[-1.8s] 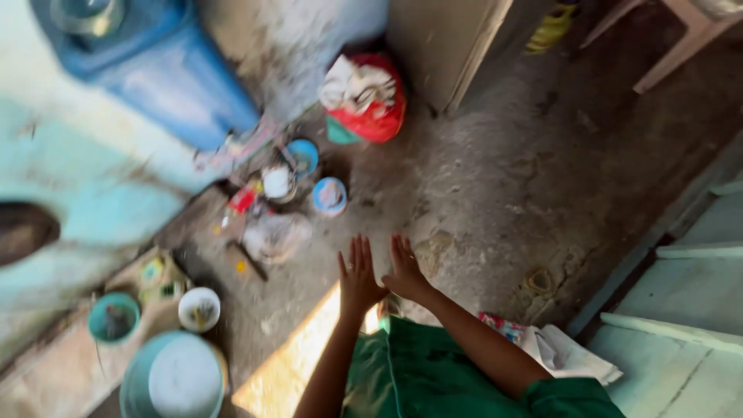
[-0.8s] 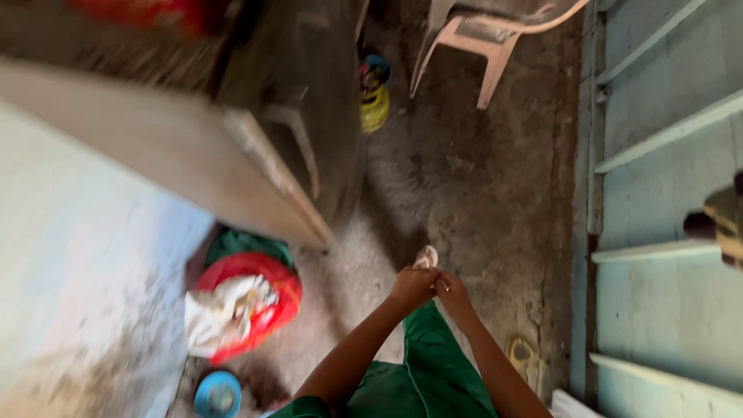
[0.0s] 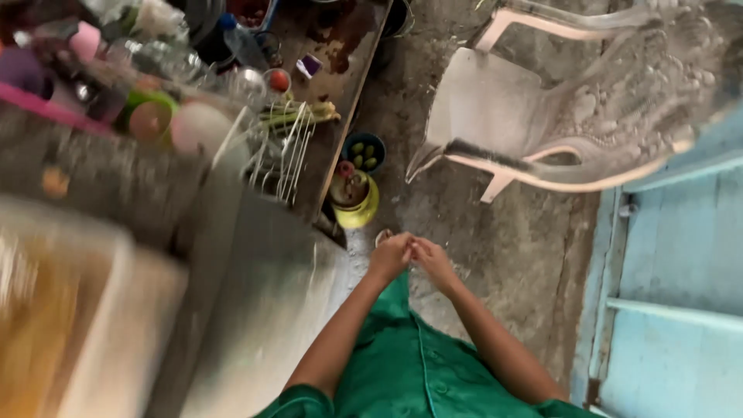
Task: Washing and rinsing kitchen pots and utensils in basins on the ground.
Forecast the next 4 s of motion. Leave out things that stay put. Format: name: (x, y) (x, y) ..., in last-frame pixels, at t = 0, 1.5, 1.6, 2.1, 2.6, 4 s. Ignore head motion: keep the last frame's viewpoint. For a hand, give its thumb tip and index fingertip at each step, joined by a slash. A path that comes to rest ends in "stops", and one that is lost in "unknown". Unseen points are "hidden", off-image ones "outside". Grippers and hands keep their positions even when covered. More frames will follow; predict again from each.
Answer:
brown glass plate: hidden outside outside outside outside (373, 54)
small purple sachet: (309, 66) (318, 37) (314, 25) (315, 29) (329, 45) (323, 63)
left hand: (412, 246)/(412, 240) (324, 90)/(323, 92) (323, 82)/(323, 83) (341, 91)/(341, 94) (345, 107)/(346, 109) (334, 123)/(334, 123)
right hand: (414, 243)/(406, 239) outside outside outside outside (394, 67)/(393, 58)

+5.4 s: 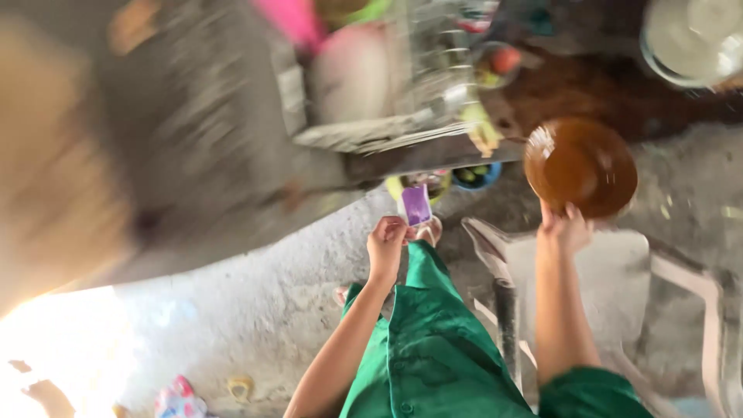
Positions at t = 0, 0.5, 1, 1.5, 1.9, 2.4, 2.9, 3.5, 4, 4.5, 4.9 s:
brown glass plate: (580, 168) (311, 294) (149, 315) (21, 312) (119, 347) (307, 347) (479, 251) (550, 19) outside outside outside
small purple sachet: (416, 206) (232, 335) (154, 356) outside (56, 370) (267, 337) (389, 271) (498, 124) (516, 61) outside outside
left hand: (402, 225)/(404, 226) (234, 353)/(236, 350) (152, 368)/(152, 366) outside (63, 356)/(62, 353) (266, 324)/(267, 319) (388, 261)/(390, 258) (489, 125)/(494, 125) (499, 54)/(503, 56) outside outside
right hand: (573, 202)/(582, 198) (341, 305)/(339, 296) (164, 310)/(164, 299) (43, 315)/(48, 303) (141, 374)/(163, 344) (320, 388)/(345, 362) (486, 299)/(515, 283) (570, 94)/(595, 44) (541, 29)/outside outside outside

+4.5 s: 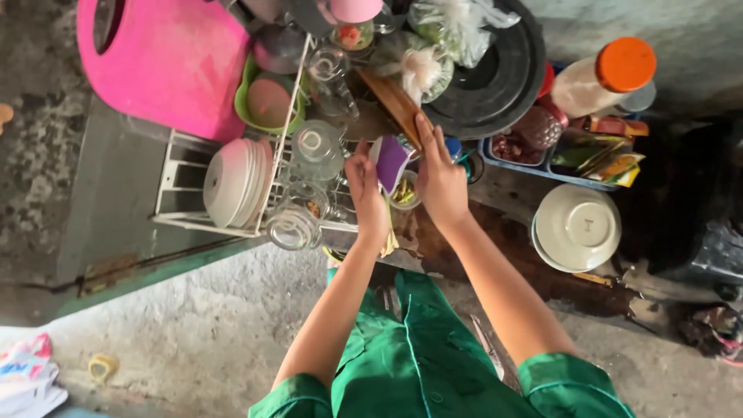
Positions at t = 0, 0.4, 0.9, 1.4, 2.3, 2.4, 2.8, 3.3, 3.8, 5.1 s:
brown glass plate: (389, 102) (387, 92) (375, 82) (386, 89) (398, 128) (394, 126) (398, 136) (385, 127) (382, 113) hidden
small purple sachet: (390, 161) (398, 149) (401, 129) (358, 94) (350, 99) (348, 97) (334, 83) (354, 85) (362, 87) (543, 339)
left hand: (367, 163)/(371, 159) (375, 152)/(377, 147) (377, 125)/(378, 117) (348, 107)/(346, 105) (347, 112)/(342, 111) (345, 111)/(340, 109) (330, 97)/(334, 90) (346, 102)/(348, 96) (356, 104)/(354, 98) (533, 356)/(535, 344)
right hand: (427, 159)/(426, 116) (424, 134)/(417, 88) (411, 106)/(398, 59) (414, 122)/(404, 75) (440, 170)/(428, 137) (437, 170)/(425, 135) (433, 172)/(422, 145) (404, 153)/(384, 129) (372, 135)/(364, 115) (539, 336)/(539, 337)

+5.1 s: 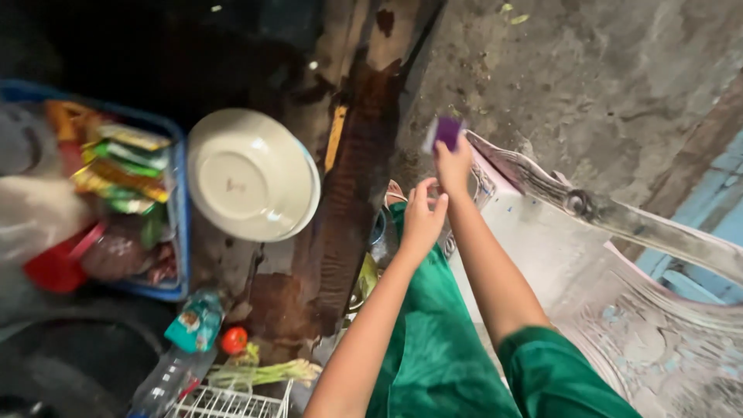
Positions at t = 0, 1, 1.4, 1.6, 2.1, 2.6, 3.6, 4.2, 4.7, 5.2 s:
left hand: (445, 196)/(434, 180) outside/(310, 415) outside outside outside outside outside outside outside outside
right hand: (439, 141)/(442, 137) outside/(318, 392) outside outside outside outside outside outside outside outside

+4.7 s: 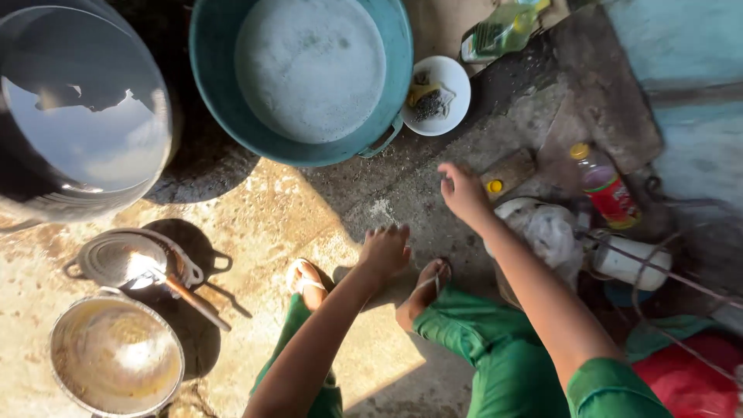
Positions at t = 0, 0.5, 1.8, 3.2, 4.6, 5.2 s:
green dish soap bottle: (499, 33) hidden (487, 69) (451, 208) (448, 185) (451, 185)
small white bowl: (435, 95) (431, 90) (424, 117) stops
steel wool scourer: (428, 106) (436, 80) hidden (417, 129) stops
left hand: (406, 252)/(401, 235) (418, 134)/(409, 114) (449, 150)/(437, 120) (459, 200)/(440, 193) (459, 202)/(435, 185) (456, 207)/(434, 174)
right hand: (439, 185)/(438, 172) (431, 97)/(437, 71) (504, 77)/(516, 85) (426, 163)/(425, 161) (469, 154)/(462, 151) (482, 185)/(491, 174)

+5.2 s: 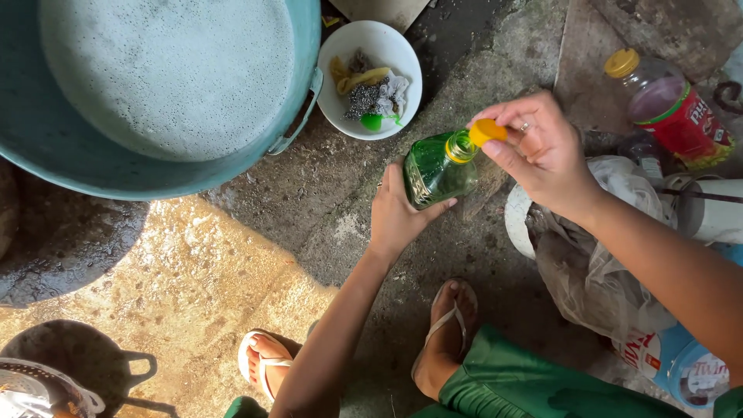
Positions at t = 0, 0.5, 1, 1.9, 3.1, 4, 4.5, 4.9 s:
green dish soap bottle: (439, 171) (414, 213) (424, 228) (680, 79) hidden hidden (573, 93) (573, 93)
yellow bottle cap: (488, 132) (462, 200) (480, 199) outside hidden hidden hidden hidden
metal skimmer with wooden handle: (23, 397) hidden hidden hidden hidden outside (85, 65) (178, 13)
left hand: (454, 202)/(405, 159) (412, 254)/(411, 189) (414, 272)/(441, 200) (670, 120)/(688, 6) (220, 333)/(211, 312) (135, 413)/(121, 408) (161, 186)/(139, 144) (218, 86)/(217, 93)
right hand: (489, 148)/(501, 121) (466, 217)/(453, 181) (529, 219)/(484, 215) outside (328, 207)/(331, 195) (234, 234)/(212, 227) (381, 93)/(376, 61) (365, 122)/(361, 77)

